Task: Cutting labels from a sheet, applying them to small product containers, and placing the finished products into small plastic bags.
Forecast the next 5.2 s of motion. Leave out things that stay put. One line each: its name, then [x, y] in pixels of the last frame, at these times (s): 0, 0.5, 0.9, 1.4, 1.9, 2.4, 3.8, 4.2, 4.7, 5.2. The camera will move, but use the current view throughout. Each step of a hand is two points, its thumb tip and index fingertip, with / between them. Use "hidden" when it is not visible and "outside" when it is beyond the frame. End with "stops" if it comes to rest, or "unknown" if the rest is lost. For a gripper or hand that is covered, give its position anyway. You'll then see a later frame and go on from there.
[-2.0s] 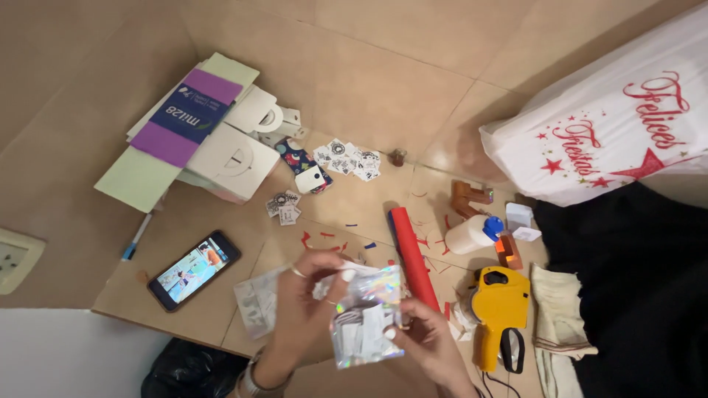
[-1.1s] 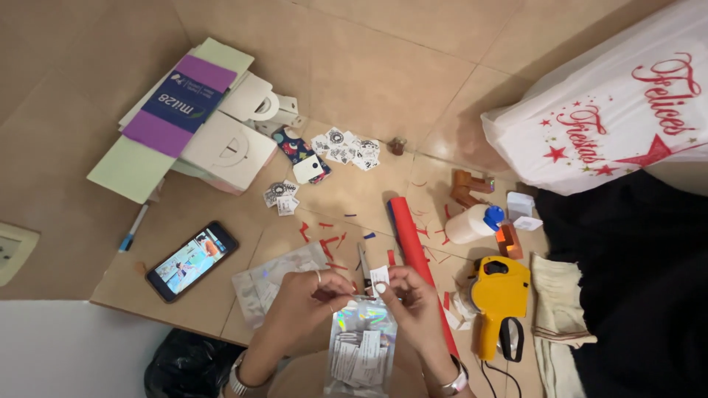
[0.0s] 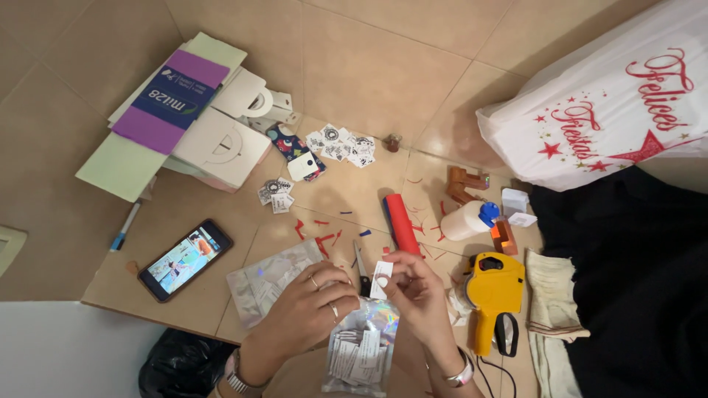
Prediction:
small holographic pouch of labels: [363, 345] [355, 324] [351, 316] [350, 261] [353, 266] [357, 270] [359, 267] [357, 263] [423, 170] [421, 141]
large clear bag of labels: [269, 280] [269, 280] [269, 280] [269, 280] [269, 280] [269, 280] [269, 280] [269, 280] [280, 266] [291, 263]
small white label: [382, 277] [379, 278] [376, 282] [393, 255] hidden hidden hidden hidden hidden hidden
left hand: [353, 295]/[355, 304] [358, 287]/[353, 292] [366, 275]/[371, 264] [337, 271]/[328, 245] [340, 275]/[333, 252] [344, 279]/[340, 256] [345, 274]/[341, 256] [339, 269]/[335, 251] [303, 266]/[296, 243] [282, 272]/[275, 252]
right hand: [382, 281]/[385, 260] [381, 278]/[383, 265] [368, 295]/[373, 258] [391, 264]/[401, 248] [385, 274]/[388, 248] [384, 274]/[391, 262] [387, 279]/[386, 263] [387, 263]/[382, 253] [446, 173]/[446, 161] [438, 134]/[431, 126]

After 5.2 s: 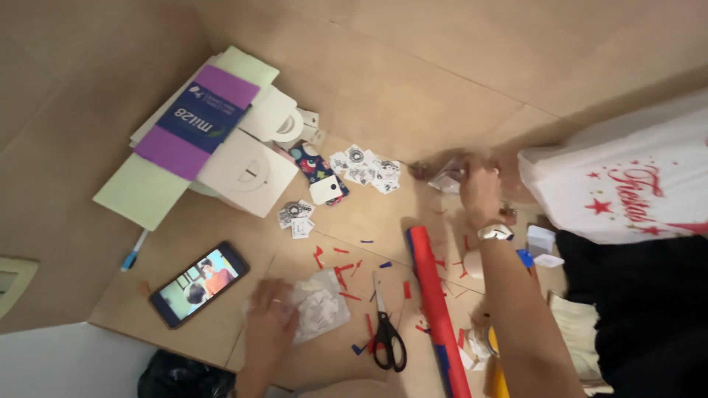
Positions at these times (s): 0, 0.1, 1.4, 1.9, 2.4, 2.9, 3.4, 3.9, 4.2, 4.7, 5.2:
large clear bag of labels: [310, 307] [300, 312] [294, 318] [303, 320] [302, 318] [308, 312] [308, 320] [312, 310] [314, 307] [320, 308] [320, 307]
black-handled scissors: [385, 329] [385, 329] [385, 329] [385, 329] [384, 340] [379, 340] stops
left hand: [296, 308]/[290, 286] [252, 301]/[245, 300] [340, 330]/[327, 278] [350, 327]/[327, 280] [353, 326]/[326, 274] [358, 329]/[335, 274] [359, 330]/[336, 275] [361, 326]/[338, 269] [362, 325]/[340, 267] [366, 325]/[345, 268] [366, 324]/[347, 274]
right hand: [472, 173]/[464, 163] [465, 171]/[471, 154] [352, 338]/[351, 305] [349, 319]/[349, 296] [344, 299]/[347, 288] [346, 302]/[354, 297] [352, 301]/[353, 294] [358, 294]/[360, 297] [360, 291]/[357, 295] [369, 291]/[358, 292] [357, 294]/[358, 284]

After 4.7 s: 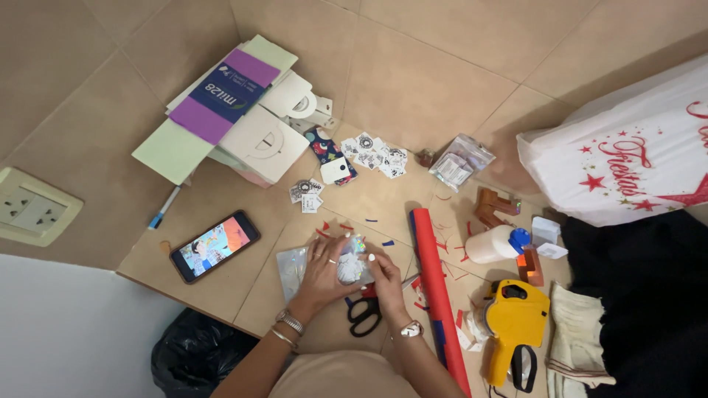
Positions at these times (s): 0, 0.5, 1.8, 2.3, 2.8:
right hand: [370, 258]/[360, 259] [360, 264]/[362, 255] [357, 264]/[359, 259] [361, 260]/[360, 256] [364, 260]/[365, 259]

